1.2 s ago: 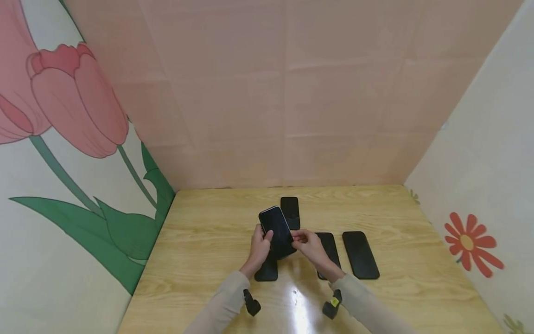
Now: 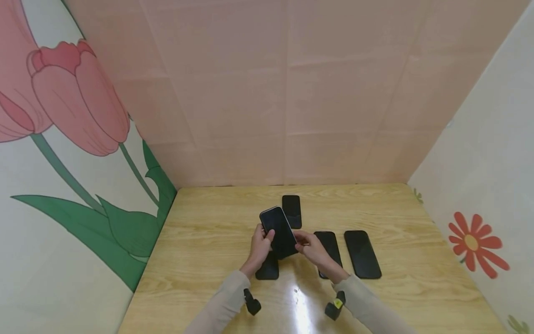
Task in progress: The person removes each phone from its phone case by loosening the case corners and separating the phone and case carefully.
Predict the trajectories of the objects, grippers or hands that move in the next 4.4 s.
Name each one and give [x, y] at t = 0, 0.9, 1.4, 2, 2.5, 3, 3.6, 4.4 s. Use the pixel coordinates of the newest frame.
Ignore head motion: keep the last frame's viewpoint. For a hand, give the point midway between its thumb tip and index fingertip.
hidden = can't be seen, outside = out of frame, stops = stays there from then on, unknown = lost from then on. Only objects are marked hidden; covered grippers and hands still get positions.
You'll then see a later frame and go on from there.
black smartphone with silver edge: [278, 231] [278, 231] [282, 231] [287, 232] [295, 227] [304, 217] [313, 211] [315, 213]
right hand: [303, 241] [305, 240] [307, 241] [313, 240] [318, 236] [325, 226] [332, 219] [334, 218]

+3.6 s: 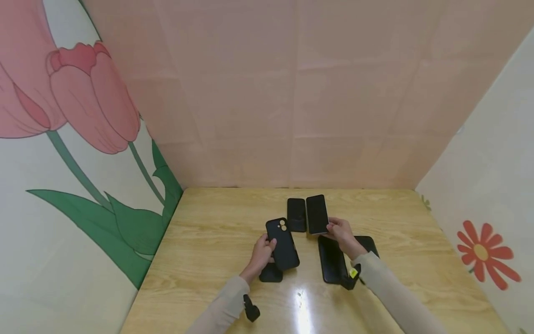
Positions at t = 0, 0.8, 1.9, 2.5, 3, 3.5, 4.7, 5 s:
black phone case: [283, 244] [282, 245] [282, 244] [285, 247] [287, 249] [288, 250] [297, 257] [299, 258]
left hand: [286, 239] [285, 239] [284, 237] [285, 238] [288, 239] [290, 241] [298, 243] [301, 244]

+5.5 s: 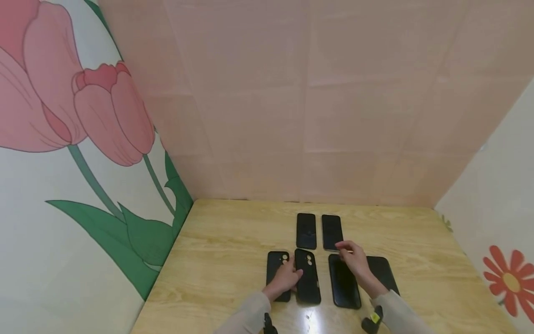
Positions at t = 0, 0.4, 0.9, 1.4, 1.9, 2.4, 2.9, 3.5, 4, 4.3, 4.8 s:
right hand: [350, 248] [350, 249] [350, 251] [351, 252] [353, 256] [357, 260] [357, 264] [355, 264] [356, 263] [357, 261] [362, 256]

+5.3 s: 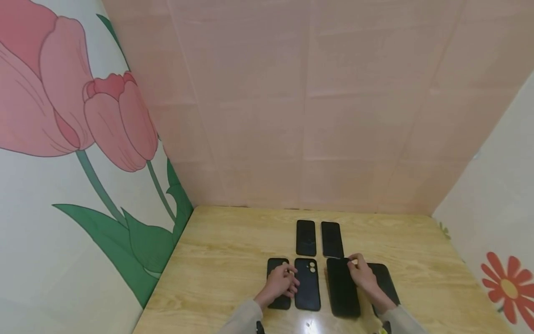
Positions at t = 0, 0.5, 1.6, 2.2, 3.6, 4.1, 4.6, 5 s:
black smartphone with silver edge: [343, 287] [337, 282] [321, 278] [313, 277] stops
black phone case: [343, 287] [337, 282] [321, 278] [313, 277] stops
left hand: [305, 274] [310, 273] [317, 268] stops
right hand: [360, 261] [354, 256] [340, 253] [334, 252] stops

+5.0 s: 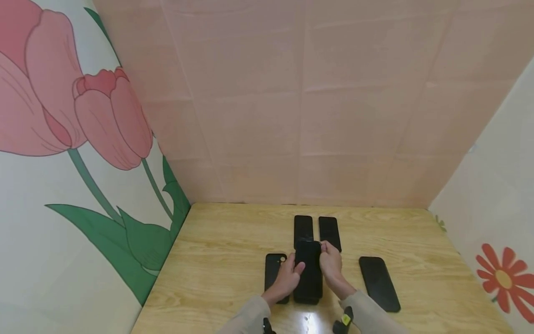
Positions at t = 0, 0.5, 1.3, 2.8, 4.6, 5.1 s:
black smartphone with silver edge: [309, 269] [306, 271] [303, 267] [297, 258] stops
black phone case: [309, 269] [306, 271] [303, 268] [297, 259] stops
left hand: [314, 262] [311, 264] [309, 261] [302, 254] stops
right hand: [331, 248] [329, 250] [323, 249] [318, 265] unknown

